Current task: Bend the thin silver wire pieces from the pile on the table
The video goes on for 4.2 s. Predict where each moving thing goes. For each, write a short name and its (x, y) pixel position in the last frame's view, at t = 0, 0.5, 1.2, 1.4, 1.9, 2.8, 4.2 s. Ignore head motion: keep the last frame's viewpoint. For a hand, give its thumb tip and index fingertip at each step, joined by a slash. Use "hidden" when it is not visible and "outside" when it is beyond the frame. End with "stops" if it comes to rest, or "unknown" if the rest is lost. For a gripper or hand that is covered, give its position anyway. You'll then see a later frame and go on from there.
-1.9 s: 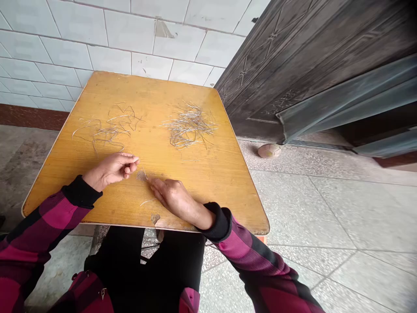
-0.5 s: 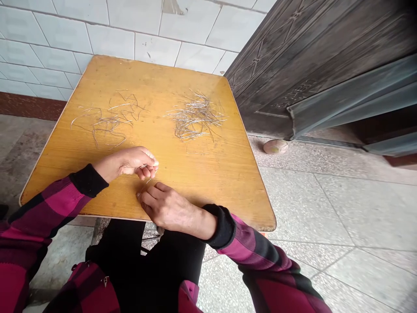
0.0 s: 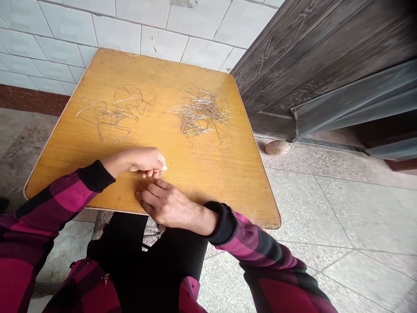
thin silver wire piece: (156, 178) (160, 165) (161, 165) (161, 163) (159, 173) (156, 163) (159, 162)
left hand: (162, 171)/(157, 177) (149, 159)/(145, 163) (144, 175)/(140, 183) (143, 174)/(138, 182) (142, 172)/(138, 181) (146, 166)/(147, 167) (153, 175)/(162, 169)
right hand: (143, 202)/(141, 200) (153, 180)/(149, 181) (154, 179)/(150, 178) (158, 178)/(155, 178) (169, 174)/(166, 178) (171, 174)/(170, 177) (169, 186)/(159, 181)

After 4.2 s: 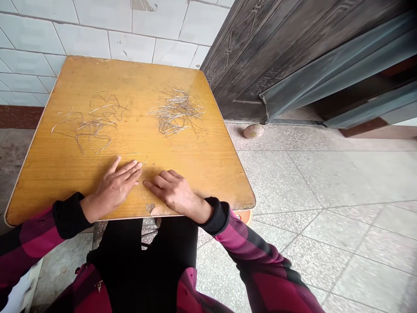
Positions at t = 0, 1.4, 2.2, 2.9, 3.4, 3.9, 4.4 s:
left hand: (137, 180)/(146, 173) (132, 169)/(135, 160) (127, 155)/(129, 159) (127, 154)/(127, 159) (117, 147)/(119, 150) (117, 151)/(119, 150) (67, 129)/(69, 128)
right hand: (153, 188)/(145, 184) (139, 153)/(140, 155) (143, 156)/(142, 159) (142, 157)/(141, 160) (143, 154)/(144, 157) (158, 140)/(158, 144) (158, 190)/(155, 189)

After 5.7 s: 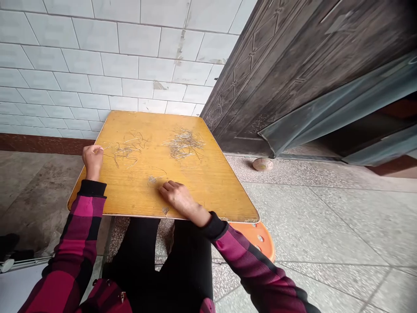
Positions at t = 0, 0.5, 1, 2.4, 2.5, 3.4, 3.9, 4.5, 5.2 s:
thin silver wire piece: (161, 177) (177, 156) (176, 154) hidden hidden hidden hidden hidden hidden
thin silver wire piece: (109, 149) (106, 150) hidden (169, 183) (170, 183) (167, 196) (159, 183) (155, 180) (155, 178)
right hand: (163, 191)/(164, 195) (182, 163)/(182, 166) (175, 162)/(172, 161) (168, 171)/(162, 169) (169, 172)/(163, 172) (162, 187)/(163, 192) (165, 185)/(165, 188) (164, 182)/(164, 185) (167, 189)/(160, 186)

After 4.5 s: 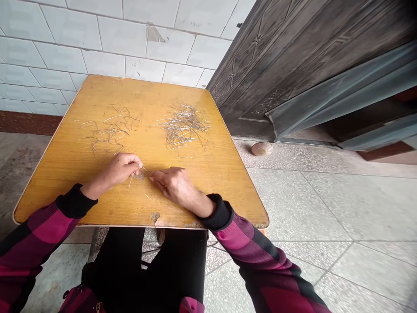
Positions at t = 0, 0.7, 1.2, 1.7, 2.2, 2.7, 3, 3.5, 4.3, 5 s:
thin silver wire piece: (141, 175) (141, 172) (140, 176) (137, 176) (136, 176) (132, 179) (130, 180) (131, 179) (132, 187) (135, 187)
left hand: (140, 164)/(138, 172) (137, 158)/(132, 163) (139, 160)/(136, 166) (138, 160)/(136, 166) (140, 165)/(140, 171) (133, 154)/(136, 157) (118, 194)/(132, 188) (125, 208)/(133, 194) (133, 215)/(133, 196) (132, 214)/(133, 195)
right hand: (153, 177)/(153, 180) (155, 188)/(147, 183) (148, 193)/(146, 191) (139, 193)/(137, 193) (126, 193)/(122, 192) (139, 192)/(139, 196) (136, 190)/(139, 196) (135, 192)/(134, 194) (145, 187)/(147, 192) (158, 177)/(158, 183)

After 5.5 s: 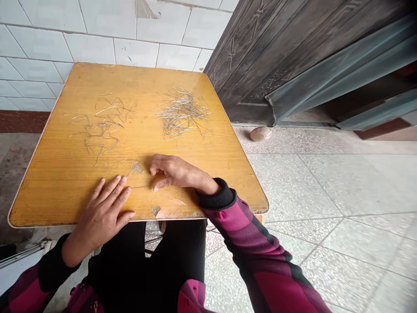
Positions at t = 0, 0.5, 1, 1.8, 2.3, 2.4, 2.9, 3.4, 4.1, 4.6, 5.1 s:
thin silver wire piece: (134, 183) (127, 180) (129, 179) (128, 176) (138, 177) (139, 177) (144, 169) (138, 172) stops
left hand: (131, 210)/(133, 190) (120, 189)/(118, 186) (127, 181)/(121, 191) (126, 185)/(121, 197) (136, 176)/(129, 186) (135, 172)/(129, 181) (139, 185)/(144, 168) (128, 167)/(129, 151) (83, 138)/(84, 140) (117, 147)/(114, 144) (115, 146)/(114, 147)
right hand: (151, 189)/(154, 176) (152, 179)/(153, 184) (151, 183)/(149, 186) (157, 189)/(157, 188) (169, 189)/(172, 187) (170, 188)/(173, 186) (152, 159)/(149, 158) (164, 148)/(160, 148) (173, 168)/(173, 168) (171, 191)/(169, 187) (168, 187)/(166, 187)

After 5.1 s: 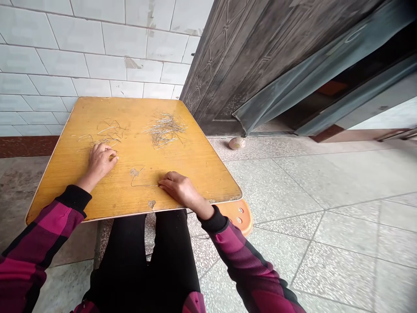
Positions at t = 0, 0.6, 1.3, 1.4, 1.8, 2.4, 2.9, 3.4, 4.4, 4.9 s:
thin silver wire piece: (136, 177) (139, 178) (146, 164) (155, 148) hidden hidden hidden hidden hidden hidden
thin silver wire piece: hidden hidden (102, 152) (105, 151) (131, 156) (124, 160) (137, 167) (134, 168) (139, 174) (136, 170)
left hand: (116, 157)/(116, 157) (110, 153)/(111, 156) (98, 140)/(99, 141) (101, 141)/(102, 143) (120, 154)/(119, 158) (137, 171)/(134, 173) (123, 157)/(125, 162) (132, 166)/(128, 172) (133, 170)/(127, 179) (131, 170)/(125, 177)
right hand: (162, 185)/(161, 186) (160, 177)/(160, 180) (159, 158)/(160, 161) (163, 146)/(163, 149) (155, 138)/(155, 141) (127, 167)/(127, 164) (141, 165)/(141, 168) (137, 167)/(137, 170) (133, 169)/(136, 175) (142, 169)/(143, 173)

